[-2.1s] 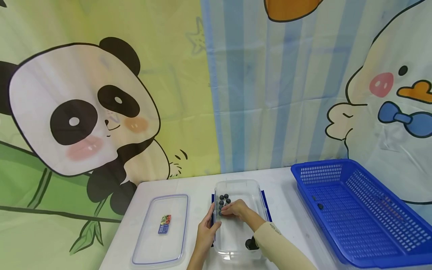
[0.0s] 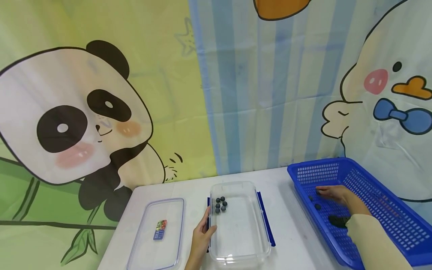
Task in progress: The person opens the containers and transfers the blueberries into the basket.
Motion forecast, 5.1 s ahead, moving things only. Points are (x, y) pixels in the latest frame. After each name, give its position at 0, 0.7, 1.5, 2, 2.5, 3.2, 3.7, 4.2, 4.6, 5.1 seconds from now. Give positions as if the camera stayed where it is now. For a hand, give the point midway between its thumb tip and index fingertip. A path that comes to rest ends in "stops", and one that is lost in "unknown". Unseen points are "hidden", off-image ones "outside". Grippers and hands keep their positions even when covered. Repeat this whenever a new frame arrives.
dark blueberry: (317, 191) (315, 202) stops
dark blueberry: (225, 203) (225, 203) (225, 203) (225, 203) (224, 204) (223, 204) (223, 204) (219, 200) (231, 182) (304, 174)
right hand: (318, 192) (307, 174) (221, 188) (225, 197) (223, 200) (223, 204) (222, 205) (218, 197) (233, 181) (301, 173)

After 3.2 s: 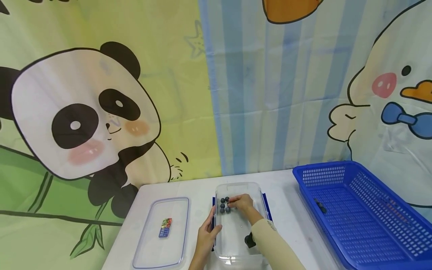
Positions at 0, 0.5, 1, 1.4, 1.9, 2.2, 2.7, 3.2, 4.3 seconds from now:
dark blueberry: (228, 204) (228, 204) (224, 199) (237, 182) (310, 176) (318, 183) (326, 198) (323, 201) (323, 201)
right hand: (227, 204) (227, 205) (223, 197) (239, 182) (307, 175) (319, 184) (328, 199) (328, 198) (228, 194)

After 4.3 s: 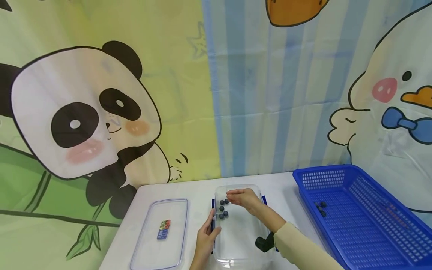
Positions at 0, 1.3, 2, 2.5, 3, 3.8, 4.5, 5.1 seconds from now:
dark blueberry: (225, 214) (226, 214) (225, 213) (229, 198) (299, 184) (326, 197) (324, 205) (324, 205)
right hand: (228, 196) (224, 214) (224, 213) (230, 197) (299, 183) (328, 198) (330, 195) (288, 174)

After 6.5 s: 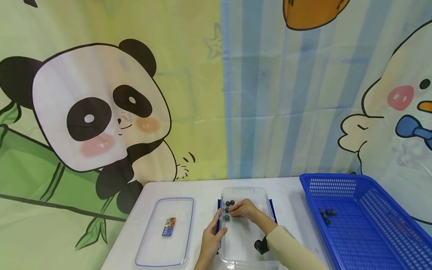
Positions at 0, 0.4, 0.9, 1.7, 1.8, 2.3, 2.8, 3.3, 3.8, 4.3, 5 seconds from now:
dark blueberry: (227, 218) (227, 219) (228, 226) (238, 245) stops
right hand: (228, 214) (227, 218) (225, 221) (230, 232) (231, 232) (238, 236) (235, 239) (236, 241) (237, 243) stops

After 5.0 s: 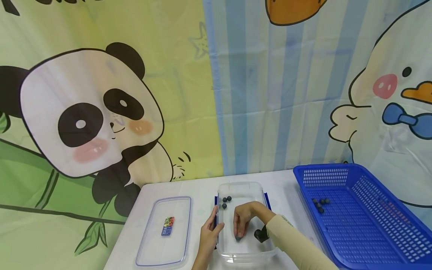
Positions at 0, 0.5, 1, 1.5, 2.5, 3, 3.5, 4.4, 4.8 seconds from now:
dark blueberry: (238, 238) (235, 238) (234, 240) (234, 240) (233, 240) (234, 241) (234, 240) (237, 219) (281, 194)
right hand: (237, 236) (236, 238) (234, 238) (234, 238) (233, 240) (233, 240) (233, 240) (237, 220) (283, 196)

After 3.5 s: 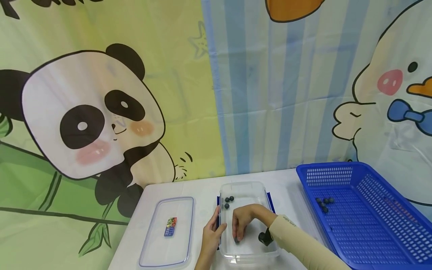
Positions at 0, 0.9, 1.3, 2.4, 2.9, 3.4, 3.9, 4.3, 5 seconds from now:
dark blueberry: (237, 241) (239, 220) (283, 195) (333, 210) (333, 232) stops
right hand: (236, 240) (239, 220) (286, 196) (335, 213) (335, 199) (272, 177) (231, 192) (228, 201) (227, 204)

